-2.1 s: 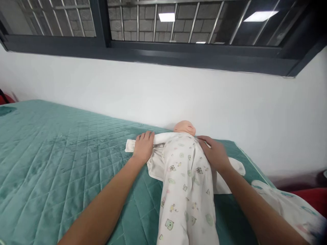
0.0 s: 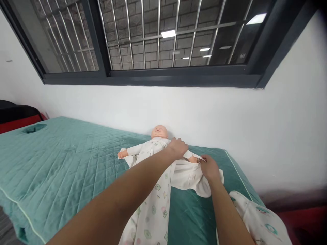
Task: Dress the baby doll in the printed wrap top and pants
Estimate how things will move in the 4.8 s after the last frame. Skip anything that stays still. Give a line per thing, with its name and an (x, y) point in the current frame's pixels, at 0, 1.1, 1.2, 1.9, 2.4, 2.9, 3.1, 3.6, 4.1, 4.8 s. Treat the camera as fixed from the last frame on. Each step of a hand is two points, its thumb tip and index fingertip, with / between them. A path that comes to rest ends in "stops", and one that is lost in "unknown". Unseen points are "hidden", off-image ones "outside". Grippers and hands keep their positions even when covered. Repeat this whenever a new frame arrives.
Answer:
baby doll: (155, 150) (158, 158) stops
printed baby pants: (152, 201) (152, 201) (152, 201) (148, 190) (148, 196) (147, 204) (145, 211) (144, 220) (147, 207) (148, 208)
white wrap top: (188, 176) (180, 178) stops
left hand: (184, 153)/(184, 149) (163, 146)/(164, 144) (155, 146)/(157, 142) (156, 160)/(157, 149) (153, 156)/(155, 156) (148, 159)/(146, 161) (139, 167)/(138, 168) (135, 172)/(136, 169) (141, 163)/(144, 161) (136, 186)/(139, 184)
right hand: (201, 159)/(199, 157) (178, 154)/(177, 150) (175, 154)/(175, 150) (158, 162)/(163, 148) (157, 163)/(160, 161) (154, 165)/(161, 169) (155, 165)/(165, 172) (158, 179)/(167, 193) (160, 181)/(166, 177) (163, 187)/(165, 190)

